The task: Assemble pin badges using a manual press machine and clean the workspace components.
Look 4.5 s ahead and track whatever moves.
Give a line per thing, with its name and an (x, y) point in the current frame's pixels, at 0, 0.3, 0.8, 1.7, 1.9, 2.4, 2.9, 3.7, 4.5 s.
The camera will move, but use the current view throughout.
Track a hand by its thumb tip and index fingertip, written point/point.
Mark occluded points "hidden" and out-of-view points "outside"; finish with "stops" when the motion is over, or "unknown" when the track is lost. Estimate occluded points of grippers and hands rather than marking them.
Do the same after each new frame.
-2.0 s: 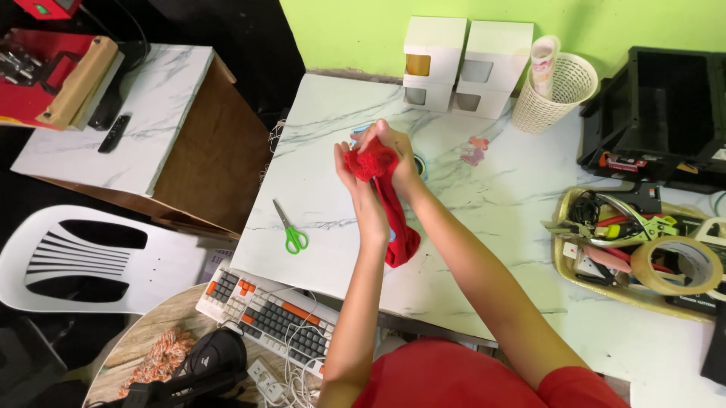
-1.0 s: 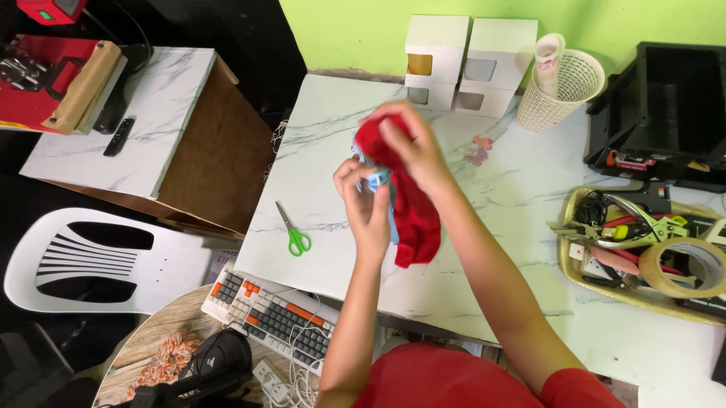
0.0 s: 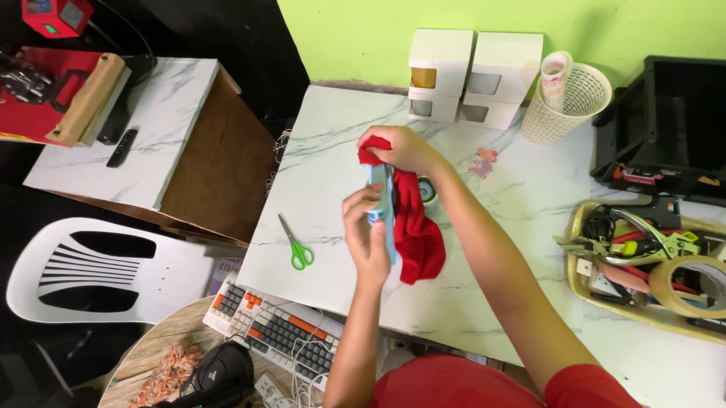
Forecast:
light blue badge press machine: (382, 202) (380, 201) (408, 199) (420, 203) (424, 205) (419, 188) (408, 186) stops
red cloth: (414, 221) (406, 221) (446, 222) (482, 142) (489, 228) (480, 228) (490, 221) (494, 223) (474, 217)
left hand: (383, 220)/(376, 204) (304, 187)/(319, 169) (310, 138)/(344, 124) (422, 185)/(408, 153) (419, 180)/(402, 157) (415, 181)/(408, 165) (420, 174)/(406, 159) (417, 173)/(398, 153) (410, 171)/(404, 160)
right hand: (369, 152)/(360, 145) (406, 138)/(409, 132) (480, 161)/(484, 150) (510, 107)/(518, 77) (430, 156)/(415, 149) (400, 249)/(416, 216) (441, 230)/(436, 213) (438, 173)/(443, 160) (463, 176)/(461, 165)

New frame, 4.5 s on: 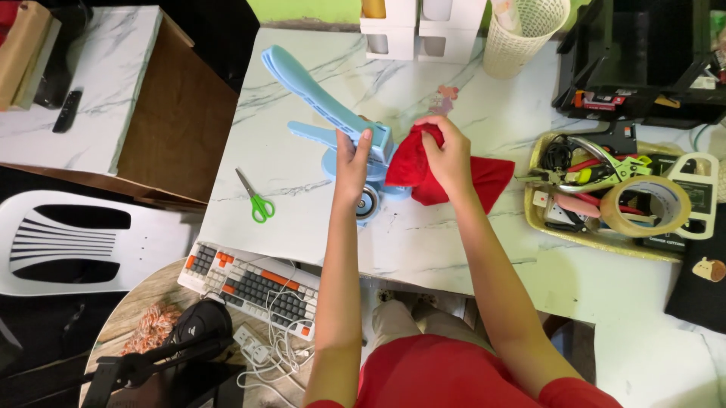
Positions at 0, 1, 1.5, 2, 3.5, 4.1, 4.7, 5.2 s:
light blue badge press machine: (365, 147) (368, 147) (368, 137) (367, 143) (373, 138) (370, 133) (372, 128) (371, 127)
red cloth: (437, 176) (455, 179) (447, 178) (454, 175) (459, 174) (453, 174) (450, 174) (458, 177)
left hand: (367, 132)/(362, 121) (365, 131)/(365, 120) (362, 127)/(380, 121) (361, 130)/(380, 123) (364, 124)/(381, 117) (364, 115)/(371, 105) (360, 105)/(360, 100) (364, 106)/(364, 103)
right hand: (424, 133)/(421, 121) (396, 149)/(404, 146) (381, 170)/(386, 162) (391, 136)/(387, 127) (398, 166)/(390, 149) (385, 166)/(389, 142) (388, 172)/(411, 138) (408, 190)/(415, 170)

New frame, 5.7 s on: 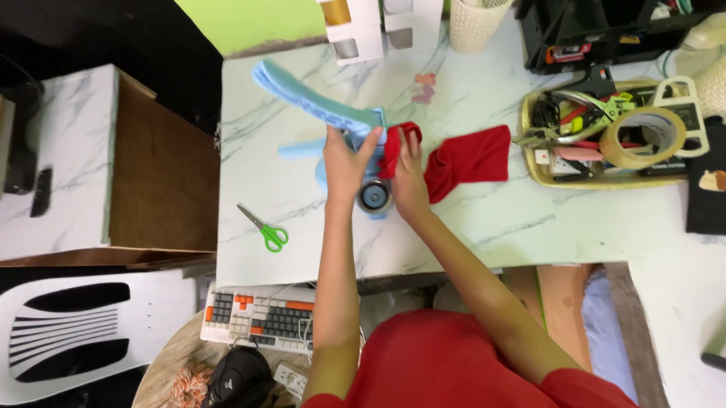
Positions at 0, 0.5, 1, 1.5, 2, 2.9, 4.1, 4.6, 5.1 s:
light blue badge press machine: (358, 134) (352, 153) (354, 160) (353, 154) (351, 153) (356, 165) (355, 165) stops
left hand: (379, 131)/(349, 111) (367, 148)/(347, 135) (377, 167)/(357, 150) (374, 169)/(356, 144) (375, 168)/(353, 143) (404, 210)/(374, 183) (417, 210)/(378, 182) (407, 207)/(376, 180) (410, 210)/(375, 180)
right hand: (396, 171)/(394, 143) (376, 200)/(374, 183) (458, 139)/(452, 130) (459, 145)/(454, 139) (432, 165)/(435, 153) (407, 206)/(404, 197) (402, 174)/(400, 162) (411, 204)/(417, 178) (396, 204)/(420, 173)

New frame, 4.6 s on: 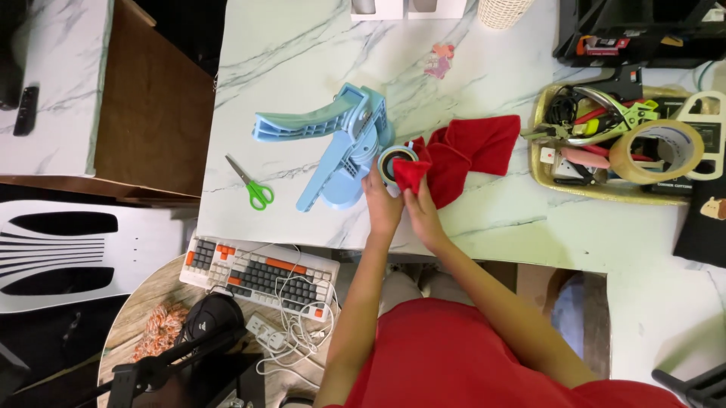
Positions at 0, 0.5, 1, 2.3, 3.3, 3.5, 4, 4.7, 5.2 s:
light blue badge press machine: (352, 134) (352, 137) (347, 137) (344, 137) (352, 137) (353, 137) (350, 145) stops
red cloth: (456, 155) (459, 151) (454, 147) (454, 148) (470, 152) (466, 152) (460, 158) (469, 163) (466, 164)
left hand: (405, 188)/(377, 155) (408, 192)/(376, 155) (387, 194)/(381, 194) (398, 175)/(378, 165) (424, 172)/(401, 144) (422, 177)/(400, 146) (416, 200)/(367, 179) (412, 204)/(372, 185) (413, 205)/(378, 186)
right hand: (410, 186)/(420, 160) (394, 184)/(425, 155) (425, 176)/(423, 156) (392, 150)/(396, 140) (425, 199)/(421, 170) (432, 179)/(417, 158) (407, 175)/(402, 160) (410, 182)/(395, 173) (404, 180)/(388, 148)

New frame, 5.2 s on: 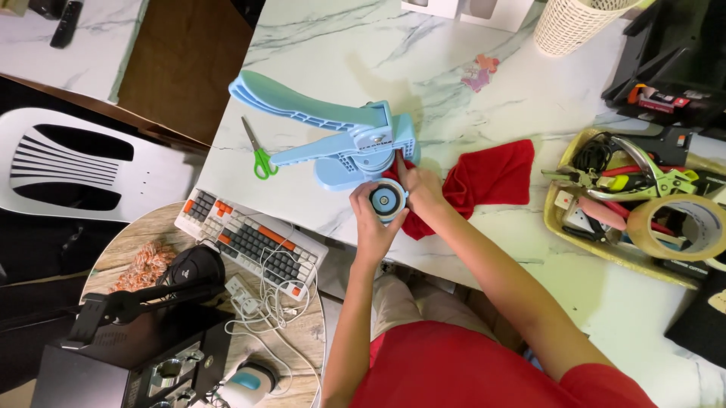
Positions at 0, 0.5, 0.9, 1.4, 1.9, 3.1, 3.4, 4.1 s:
light blue badge press machine: (363, 136) (363, 138) (366, 144) (364, 144) (373, 146) (387, 145) (397, 153) (398, 157)
red cloth: (474, 181) (475, 184) (475, 182) (477, 178) (486, 178) (494, 181) (490, 194) (487, 197)
left hand: (406, 212)/(375, 185) (407, 212)/(374, 186) (412, 218)/(376, 193) (411, 218)/(377, 192) (406, 228)/(383, 196) (420, 219)/(389, 198) (412, 222)/(373, 193) (393, 217)/(383, 186)
right hand: (408, 182)/(400, 146) (421, 189)/(416, 178) (418, 198)/(410, 176) (429, 192)/(421, 175) (434, 169)/(430, 150) (436, 177)/(428, 165) (430, 219)/(428, 212) (406, 224)/(408, 207)

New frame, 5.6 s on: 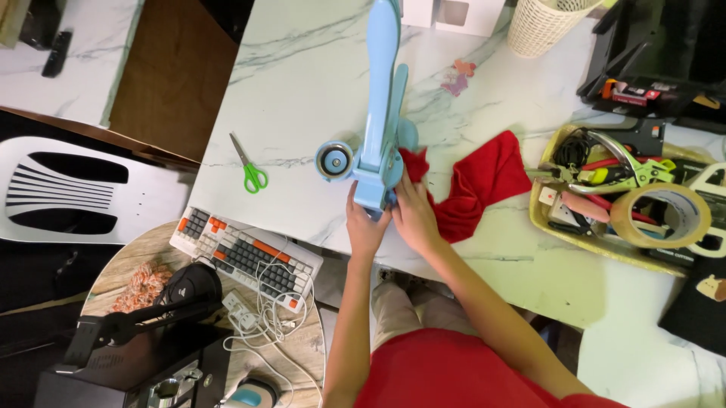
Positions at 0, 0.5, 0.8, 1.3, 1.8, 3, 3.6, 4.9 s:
light blue badge press machine: (377, 153) (376, 149) (367, 153) (366, 160) (363, 166) (371, 161) stops
left hand: (391, 206)/(357, 183) (385, 208)/(364, 183) (363, 211)/(347, 187) (344, 199)/(327, 175) (345, 197)/(328, 176) (371, 202)/(332, 189) stops
right hand: (395, 205)/(396, 169) (413, 172)/(407, 149) (405, 142)/(401, 125) (425, 169)/(416, 148) (404, 186)/(393, 164) (397, 195)/(401, 183) stops

